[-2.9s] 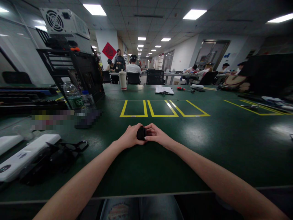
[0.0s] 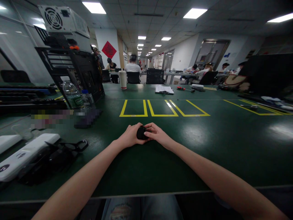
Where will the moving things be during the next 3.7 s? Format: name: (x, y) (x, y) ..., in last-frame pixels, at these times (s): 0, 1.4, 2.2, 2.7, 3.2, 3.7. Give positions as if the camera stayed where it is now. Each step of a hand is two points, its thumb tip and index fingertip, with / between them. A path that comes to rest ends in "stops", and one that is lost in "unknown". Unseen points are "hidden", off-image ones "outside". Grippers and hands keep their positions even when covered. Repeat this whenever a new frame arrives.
right hand: (146, 133)/(145, 129) (146, 138)/(146, 129) (146, 134)/(145, 128) (147, 140)/(146, 130) (147, 140)/(145, 129) (147, 137)/(146, 130)

